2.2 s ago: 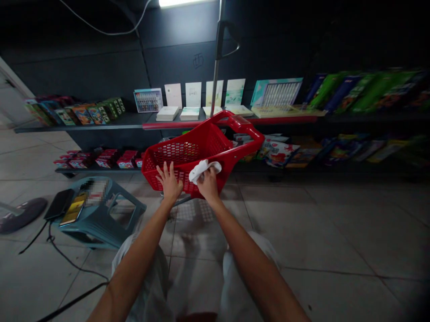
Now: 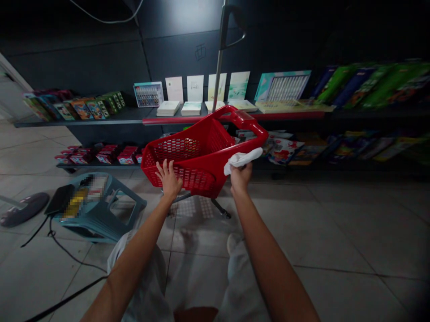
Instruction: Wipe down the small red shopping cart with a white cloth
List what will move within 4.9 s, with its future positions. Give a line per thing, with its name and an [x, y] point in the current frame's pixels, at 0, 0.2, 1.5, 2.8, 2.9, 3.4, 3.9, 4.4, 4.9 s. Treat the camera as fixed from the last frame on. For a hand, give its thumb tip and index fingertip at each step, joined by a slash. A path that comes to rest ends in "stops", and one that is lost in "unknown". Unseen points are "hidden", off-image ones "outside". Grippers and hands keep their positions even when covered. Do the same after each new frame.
white cloth: [241, 160] [235, 167] [214, 156] hidden hidden [193, 186] [222, 175] [243, 153] [225, 149]
left hand: [178, 177]/[172, 161] [178, 177]/[172, 161] [173, 178]/[172, 162] [175, 179]/[172, 162] [175, 179]/[173, 163] [175, 179]/[173, 163] [174, 180]/[172, 164] [171, 179]/[171, 165] [169, 180]/[166, 160]
right hand: [231, 163]/[240, 157] [227, 169]/[234, 163] [215, 170]/[212, 157] unknown

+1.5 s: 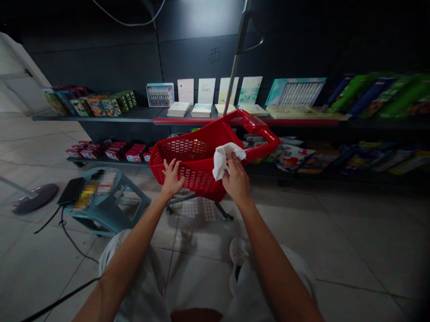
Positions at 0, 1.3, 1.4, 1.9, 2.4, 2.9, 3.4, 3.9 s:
white cloth: [226, 158] hidden hidden [200, 187] [231, 177] [255, 156] [237, 152] [212, 158]
left hand: [182, 178]/[181, 161] [184, 179]/[182, 162] [184, 179]/[182, 162] [184, 179]/[183, 162] [182, 179]/[182, 163] [180, 178]/[181, 164] [178, 179]/[176, 160] [195, 183]/[190, 164]

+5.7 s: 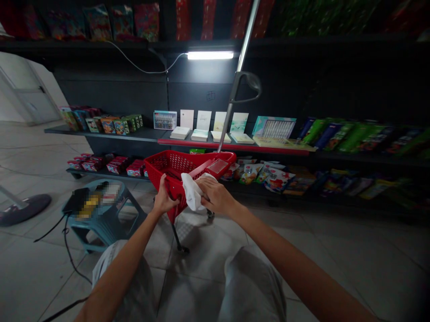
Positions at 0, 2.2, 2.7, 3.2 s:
white cloth: [193, 191] [190, 166] [180, 165] [221, 164]
right hand: [198, 197]/[192, 187] [190, 166]/[193, 163] [190, 165]/[184, 163] [231, 169]/[224, 163]

